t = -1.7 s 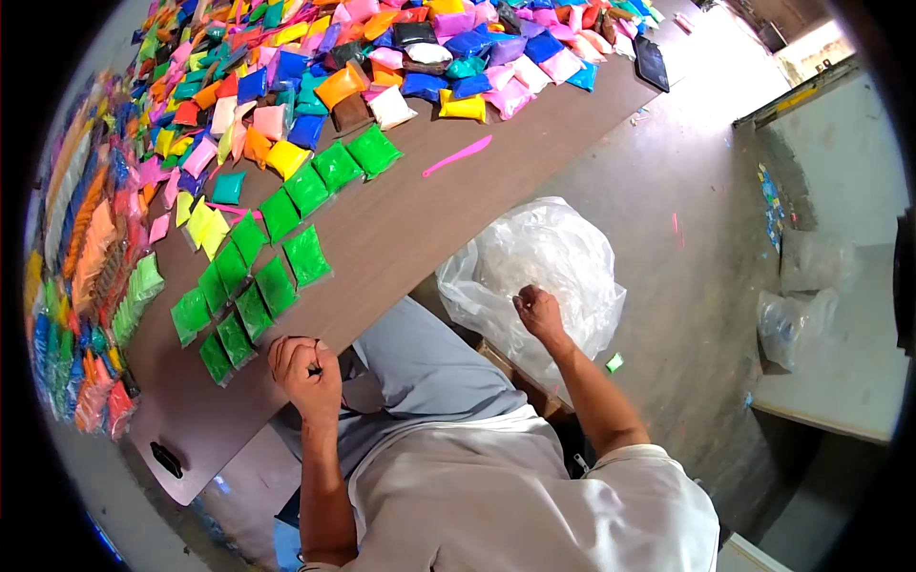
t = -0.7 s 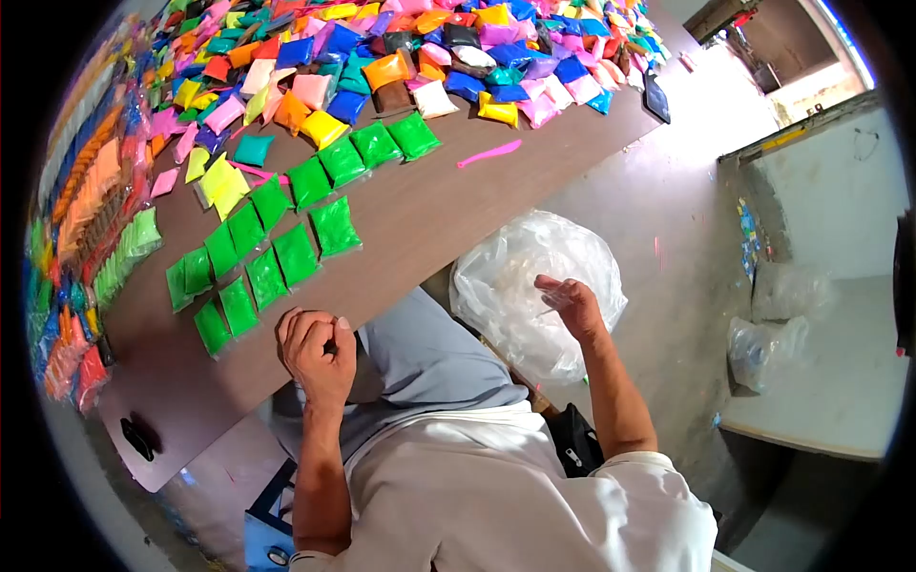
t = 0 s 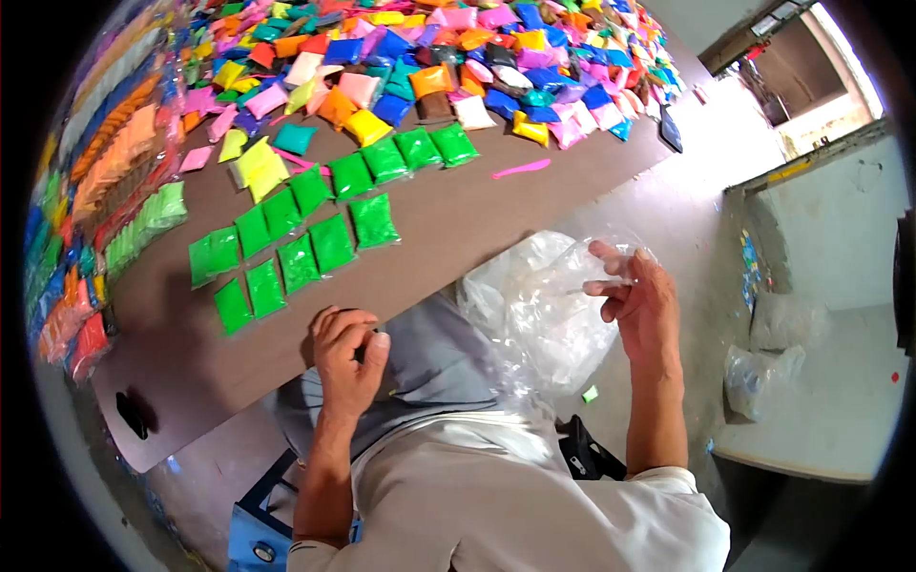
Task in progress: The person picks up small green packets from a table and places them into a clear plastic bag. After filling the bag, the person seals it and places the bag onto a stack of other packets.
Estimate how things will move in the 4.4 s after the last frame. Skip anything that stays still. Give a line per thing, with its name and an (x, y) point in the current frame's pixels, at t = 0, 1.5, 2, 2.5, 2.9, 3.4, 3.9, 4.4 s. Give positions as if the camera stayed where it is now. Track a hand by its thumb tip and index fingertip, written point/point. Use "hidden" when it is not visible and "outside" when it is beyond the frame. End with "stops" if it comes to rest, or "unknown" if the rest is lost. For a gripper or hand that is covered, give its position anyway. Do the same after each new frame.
clear plastic bag: (558, 307) (375, 295) (370, 292) (369, 303) (360, 331) (357, 339) (369, 315) (349, 352)
left hand: (387, 336)/(371, 341) (319, 335)/(324, 320) (295, 335)/(316, 338) (298, 341)/(318, 345) (301, 348)/(321, 352) (301, 350)/(325, 356) (334, 364)/(342, 359) (290, 360)/(309, 352)
right hand: (642, 250)/(613, 268) (511, 221)/(471, 243) (527, 195)/(477, 207) (429, 322)/(426, 289) (435, 320)/(428, 301) (390, 358)/(402, 331) (423, 364)/(409, 349) (425, 412)/(433, 372)

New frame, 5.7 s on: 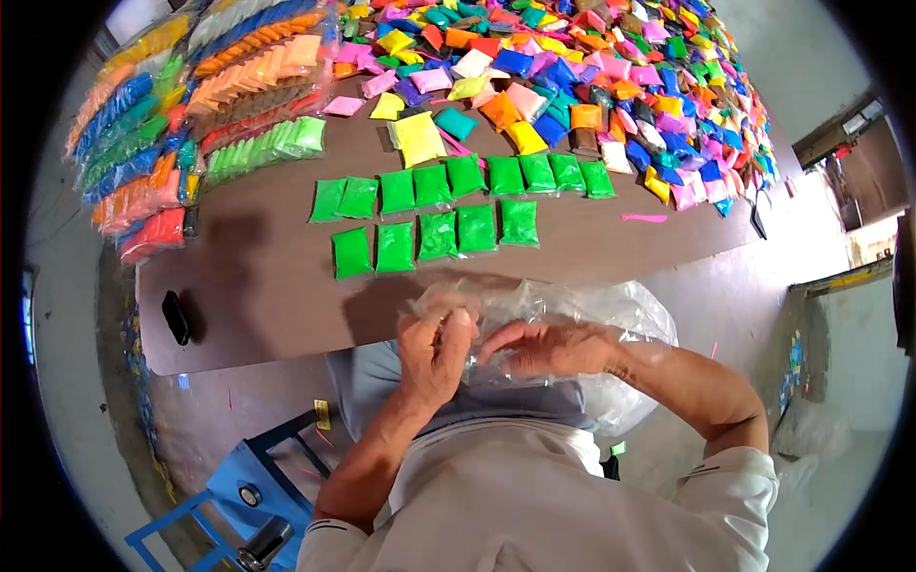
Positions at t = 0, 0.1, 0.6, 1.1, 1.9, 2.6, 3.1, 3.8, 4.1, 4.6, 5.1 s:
clear plastic bag: (508, 322) (505, 338) (513, 330) (517, 327) (517, 336) (506, 352) (484, 345) (459, 347) (456, 330) (480, 301) (486, 297)
pair of green packets: (498, 226) (498, 226) (498, 226) (498, 226) (498, 226) (498, 226) (473, 228) (495, 211) (688, 258) (525, 314) (483, 338)
left hand: (462, 317)/(471, 329) (474, 320)/(475, 317) (445, 329)/(457, 326) (470, 328)/(481, 327) (420, 321)/(433, 320) (393, 344)/(407, 339) (372, 344)/(392, 339) (350, 341)/(374, 346) (356, 323)/(385, 336) (390, 308)/(415, 322) (396, 306)/(418, 310)
right hand: (500, 376)/(474, 353) (510, 404)/(475, 352) (530, 370)/(525, 332) (494, 382)/(479, 351) (605, 484)/(552, 478) (510, 243)/(503, 205) (478, 252)/(473, 212) (512, 226)/(502, 201) (734, 245)/(666, 216) (539, 352)/(534, 301) (501, 361)/(495, 315)

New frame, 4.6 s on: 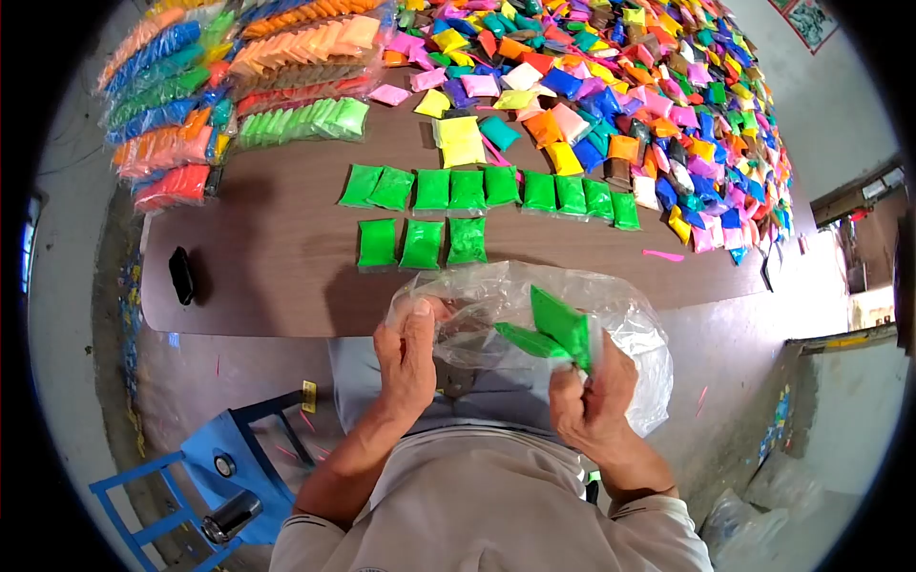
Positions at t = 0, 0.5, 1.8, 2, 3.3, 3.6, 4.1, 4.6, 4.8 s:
clear plastic bag: (508, 312) (515, 309) (521, 294) (514, 294) (509, 294) (506, 298) (507, 301) (512, 313) (513, 314)
pair of green packets: (551, 330) (502, 347) (479, 300) (472, 304) (454, 312) (451, 312) (455, 317) stops
left hand: (419, 304)/(439, 322) (425, 304)/(444, 311) (438, 309)/(439, 288) (423, 314)/(430, 292) (426, 287)/(440, 280) (425, 291)/(441, 278) (415, 295)/(431, 289) (405, 297)/(422, 293) (408, 304)/(420, 294)
right hand: (560, 369)/(565, 319) (520, 372)/(523, 327) (482, 312)/(490, 282) (469, 307)/(477, 273) (470, 334)/(472, 313) (473, 314)/(465, 298) (487, 334)/(489, 308) (655, 236)/(652, 207) (632, 229)/(628, 193)

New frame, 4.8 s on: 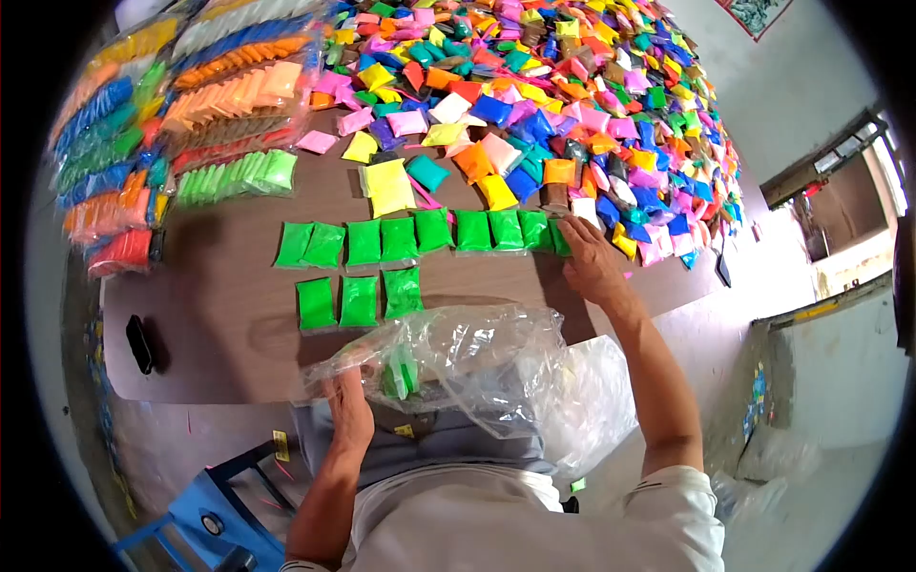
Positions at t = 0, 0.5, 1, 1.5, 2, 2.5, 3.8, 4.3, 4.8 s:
clear plastic bag: (458, 360) (458, 359) (454, 363) (446, 360) (465, 340) (453, 329) (454, 343) (453, 345) (447, 350)
pair of green packets: (548, 232) (538, 220) (531, 221) (608, 262) (479, 388) (472, 352) (456, 359) (454, 340) (433, 364)
left hand: (353, 364)/(364, 351) (349, 362)/(369, 350) (347, 362)/(372, 360) (349, 361)/(373, 366) (365, 365)/(384, 366) (365, 360)/(386, 355) (368, 362)/(386, 348) (366, 363)/(387, 352) (356, 361)/(384, 361)
right hand: (574, 257)/(566, 220) (569, 238)/(565, 206) (554, 248)/(537, 210) (632, 262)/(609, 249) (491, 419)/(492, 384) (480, 375)/(490, 343) (472, 355)/(468, 334) (469, 348)/(466, 334) (431, 388)/(425, 330)

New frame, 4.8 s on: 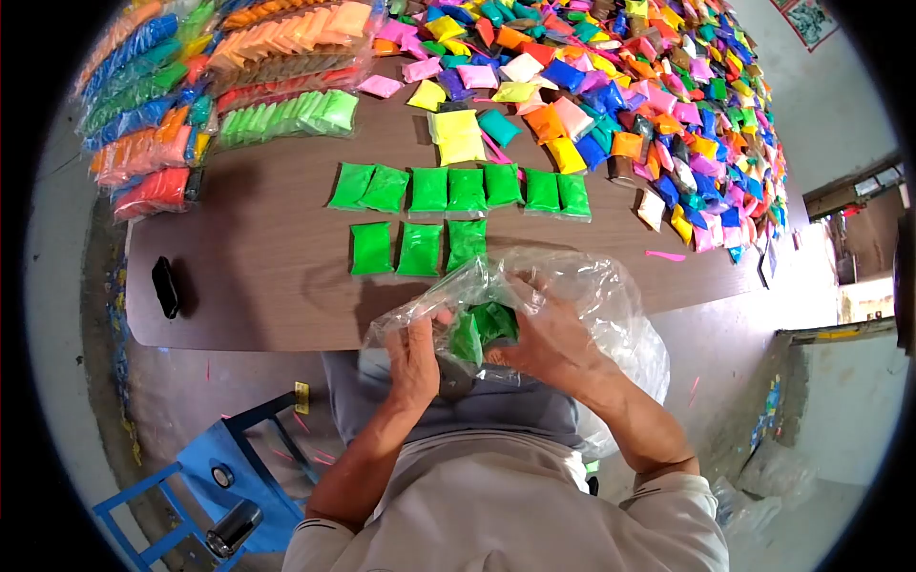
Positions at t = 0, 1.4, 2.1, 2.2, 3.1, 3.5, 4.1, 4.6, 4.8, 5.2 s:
right hand: (492, 346)/(494, 284) (495, 365)/(485, 299) (515, 352)/(507, 316) (516, 343)/(509, 315) (524, 351)/(520, 334) (524, 367)/(518, 324) (712, 294)/(662, 314) (566, 196)/(563, 179) (576, 216)/(569, 174) (587, 208)/(576, 168)

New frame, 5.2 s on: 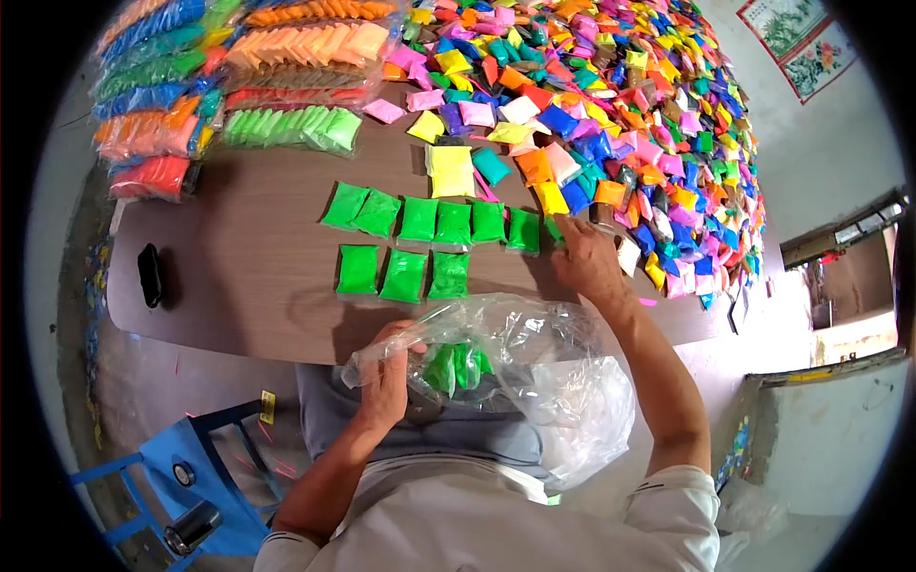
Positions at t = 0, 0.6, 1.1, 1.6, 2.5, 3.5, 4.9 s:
pair of green packets: (537, 230) (523, 220) (510, 473) (537, 337) (503, 341) (485, 354) (468, 366)
green packet: (448, 275) (448, 275) (448, 275) (448, 275) (448, 275) (448, 275) (436, 254)
right hand: (566, 251)/(560, 213) (533, 239)/(534, 196) (539, 485)/(502, 447) (541, 363)/(566, 324) (511, 343)/(521, 313) (502, 380)/(492, 344) (442, 287)/(425, 235)

